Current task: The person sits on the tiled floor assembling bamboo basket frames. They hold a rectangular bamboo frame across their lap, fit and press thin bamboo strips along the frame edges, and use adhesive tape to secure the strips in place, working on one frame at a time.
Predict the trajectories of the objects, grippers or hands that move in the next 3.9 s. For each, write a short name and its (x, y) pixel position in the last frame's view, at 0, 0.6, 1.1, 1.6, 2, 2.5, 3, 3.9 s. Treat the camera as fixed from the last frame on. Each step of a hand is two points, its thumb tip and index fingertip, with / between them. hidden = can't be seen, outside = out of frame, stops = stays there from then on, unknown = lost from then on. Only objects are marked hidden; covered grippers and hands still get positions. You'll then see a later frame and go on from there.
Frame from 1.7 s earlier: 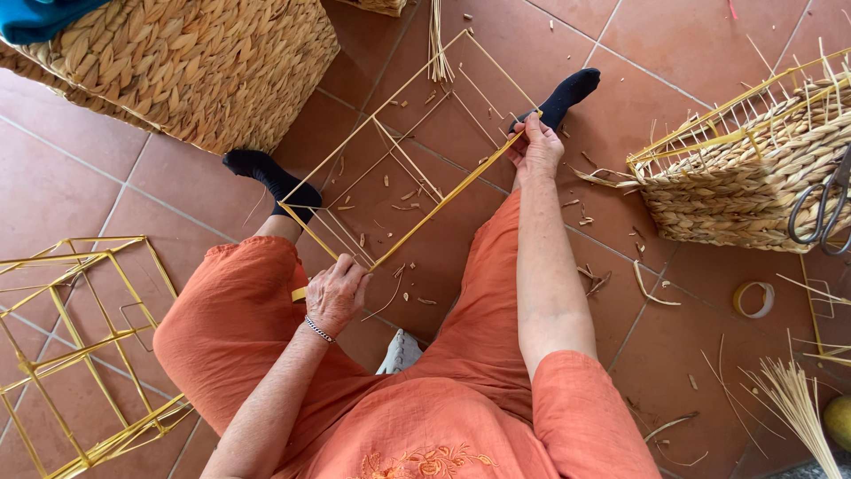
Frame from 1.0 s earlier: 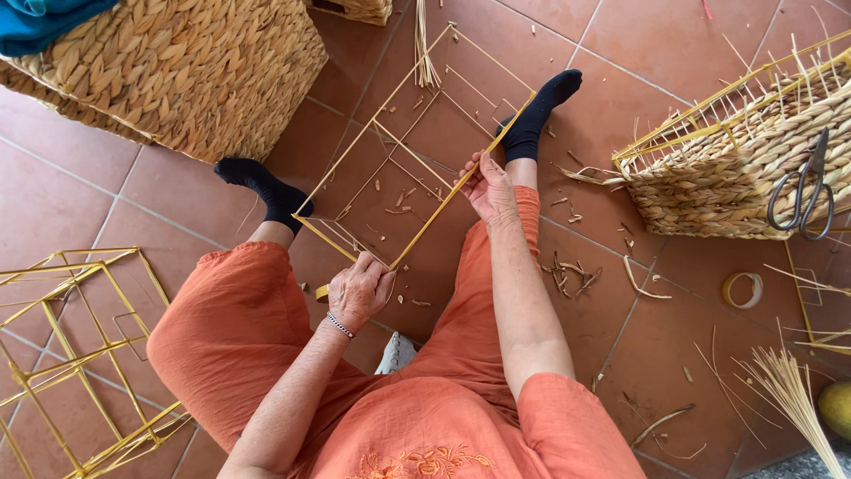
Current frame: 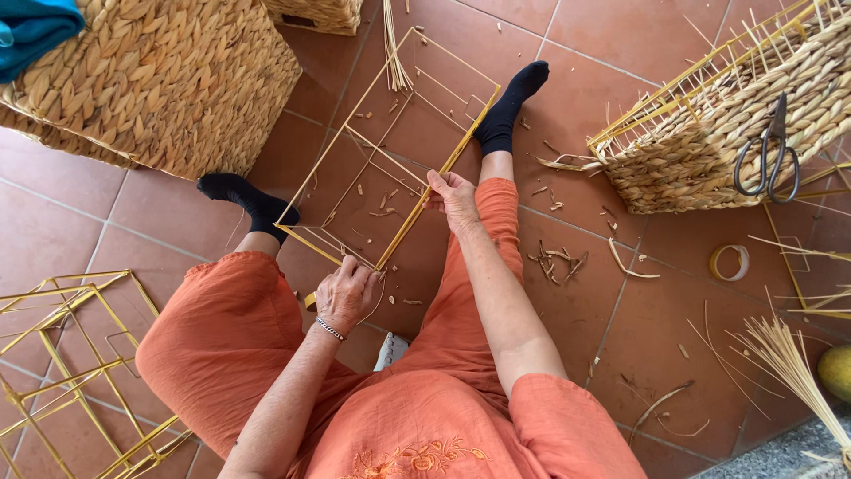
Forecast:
roll of yellow tape: (312, 299) (306, 309) (309, 317) (366, 304) (364, 287) hidden hidden (363, 294)
black metal scissors: (770, 153) (770, 153) (762, 156) (673, 182) (437, 288) (400, 293) (389, 293) (445, 273)
right hand: (426, 162)/(428, 171) (718, 138)/(716, 146) (741, 176)/(772, 168) (696, 173)/(676, 167) (450, 292)/(434, 279) (409, 289)/(406, 288) (398, 288)/(402, 294) (470, 285)/(473, 246)

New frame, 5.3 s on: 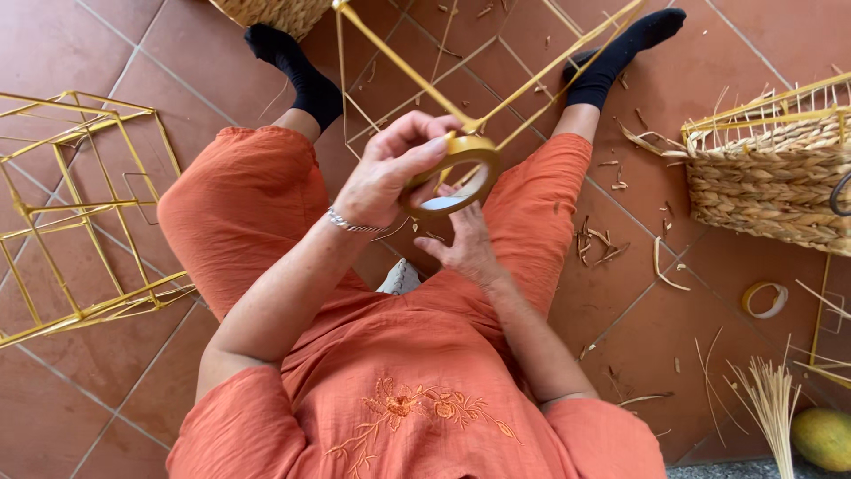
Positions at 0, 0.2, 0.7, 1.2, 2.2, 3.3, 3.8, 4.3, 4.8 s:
rectangular basket frame: (472, 73) (479, 69) (518, 35) (470, 75) (444, 79) (439, 61) (452, 62) (451, 59) (459, 64)
roll of yellow tape: (449, 176) (485, 157) (364, 217) (438, 243) (455, 227) (430, 204) (353, 212) (338, 185) (324, 159)
left hand: (436, 145)/(438, 147) (476, 121)/(479, 124) (348, 191)/(362, 193) (438, 238)/(447, 232) (443, 255)/(444, 196) (447, 208)/(452, 193) (378, 213)/(367, 212) (378, 169)/(338, 163) (375, 182)/(386, 171)
right hand: (419, 238)/(438, 193) (421, 218)/(425, 215) (580, 111)/(549, 124) (569, 132)/(582, 108) (502, 216)/(507, 216) (529, 162)/(556, 157) (535, 160)/(557, 165) (533, 159)/(546, 163) (540, 166)/(524, 157)

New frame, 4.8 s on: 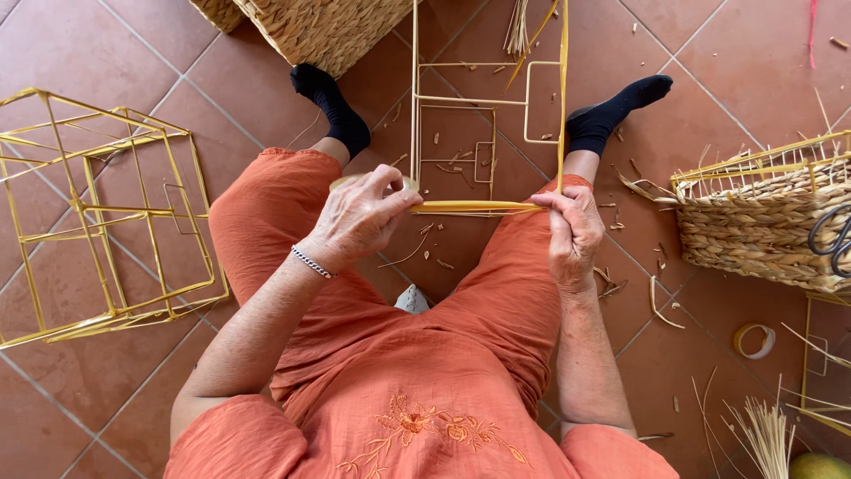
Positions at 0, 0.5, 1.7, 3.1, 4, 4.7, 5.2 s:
rectangular basket frame: (488, 113) (480, 105) (450, 123) (444, 141) (448, 141) (468, 143) (472, 145)
roll of yellow tape: (362, 186) (356, 207) (387, 240) (454, 271) (460, 267) (442, 235) (323, 213)
left hand: (405, 210)/(417, 201) (419, 226)/(421, 218) (471, 261)/(453, 255) (448, 293)/(443, 270) (476, 320)/(454, 292) (455, 259)/(425, 248) (359, 221)/(359, 222)
right hand: (553, 205)/(539, 196) (550, 195)/(556, 180) (516, 203)/(509, 195) (513, 229)/(502, 235) (509, 250)/(509, 244) (550, 234)/(545, 238) (560, 232)/(555, 235)

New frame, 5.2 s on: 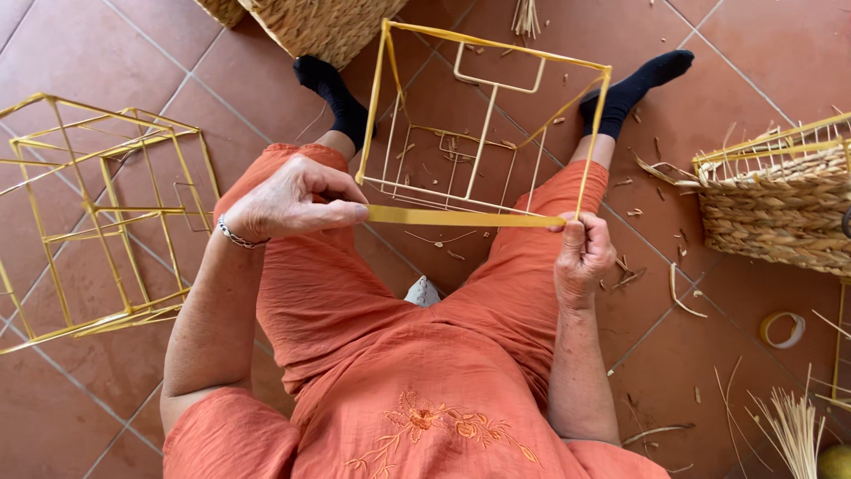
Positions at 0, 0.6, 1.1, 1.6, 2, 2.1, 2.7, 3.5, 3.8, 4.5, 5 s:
roll of yellow tape: (326, 206) (326, 164) (303, 166) (352, 229) (357, 231) stops
left hand: (363, 214)/(363, 215) (366, 179)/(326, 171) (358, 187)/(375, 178) (413, 247)/(411, 244) (419, 255)/(412, 256) (419, 254)/(412, 257) (423, 254)/(407, 257) (420, 254)/(436, 234) (423, 250)/(427, 239) (427, 252)/(429, 239) (429, 257)/(420, 244)
right hand: (573, 220)/(568, 223) (574, 218)/(570, 219) (587, 211)/(577, 210) (616, 152)/(613, 155) (599, 168)/(583, 144) (595, 171)/(584, 149) (573, 181)/(563, 172) (517, 208)/(509, 182) (500, 208)/(500, 176) (507, 206)/(513, 200) (560, 166)/(544, 170)

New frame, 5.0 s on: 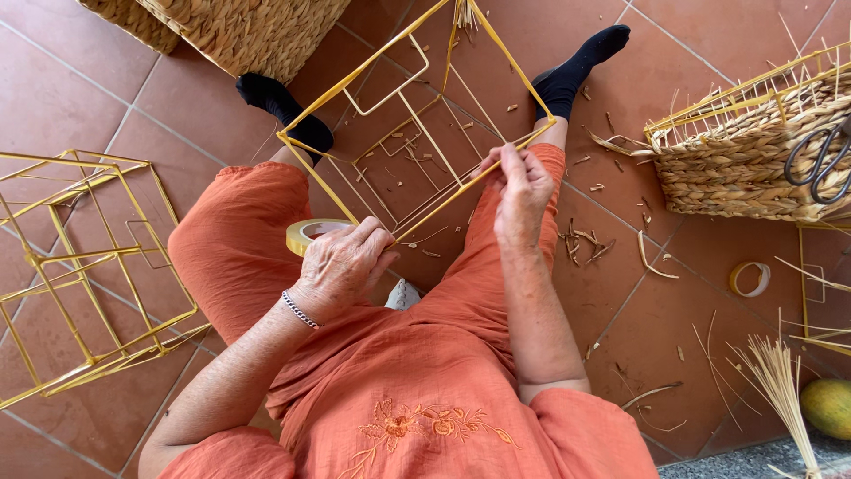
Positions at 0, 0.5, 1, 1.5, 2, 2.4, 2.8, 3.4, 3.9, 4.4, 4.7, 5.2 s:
rectangular basket frame: (416, 120) (415, 121) (416, 124) (418, 109) (422, 108) (424, 100) (415, 98) (422, 56) (411, 101) (425, 122) stops
roll of yellow tape: (322, 238) (324, 237) (326, 239) (328, 233) (369, 238) (369, 227) (369, 216) (368, 198) (506, 152) (452, 192) (394, 205) (315, 206)
left hand: (395, 256)/(385, 245) (397, 254)/(385, 245) (404, 255)/(383, 249) (405, 238)/(390, 237) (391, 259)/(367, 217) (398, 242)/(391, 228) (396, 235)/(390, 218) (378, 231)/(371, 213) (482, 158)/(500, 157) (470, 190)/(461, 201) (426, 194)/(414, 211) (302, 192)/(305, 204)
right hand: (511, 149)/(497, 155) (541, 118)/(521, 127) (464, 189)/(460, 183) (429, 215)/(423, 195) (445, 199)/(429, 176) (441, 193)/(426, 187) (387, 228)/(394, 218) (424, 119)/(443, 137) (550, 130)/(551, 135) (555, 164)/(557, 165) (549, 171)/(551, 170) (553, 166)/(558, 167)

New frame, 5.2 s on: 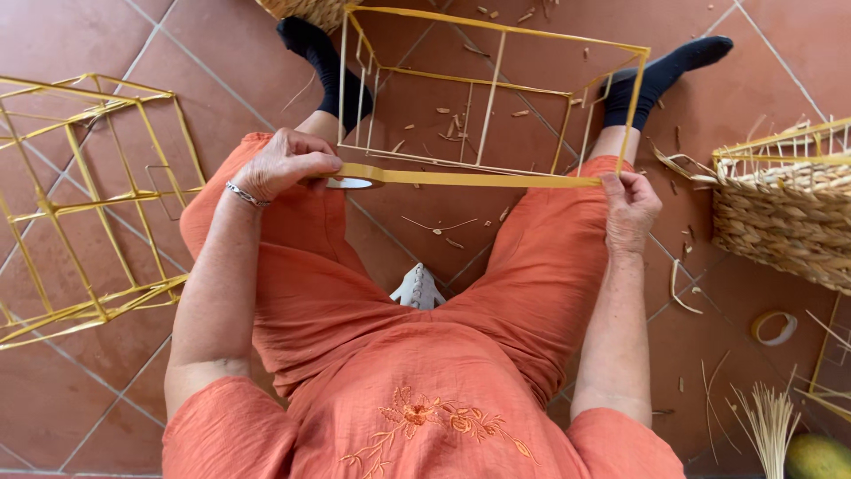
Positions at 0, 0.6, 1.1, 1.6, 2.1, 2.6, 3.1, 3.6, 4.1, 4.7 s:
rectangular basket frame: (485, 100) (492, 93) (494, 91) (496, 87) (503, 107) (503, 105) (502, 104) (504, 97) stops
roll of yellow tape: (348, 177) (251, 143) (260, 136) (318, 176) (369, 225) (369, 219) (369, 214) stops
left hand: (338, 161)/(338, 172) (343, 147)/(306, 143) (346, 144)/(312, 138) (380, 181)/(378, 179) (420, 240)/(413, 237) (417, 235)/(412, 236) (415, 231)/(412, 233) (416, 226)/(412, 228) stops
right hand: (608, 174)/(613, 175) (612, 175)/(617, 175) (611, 174)/(617, 174) (656, 113)/(665, 112) (637, 106)/(646, 109) (598, 126)/(601, 120) (546, 145)/(553, 133) (535, 152)/(542, 155) (521, 158)/(539, 154) (523, 158)/(518, 162)

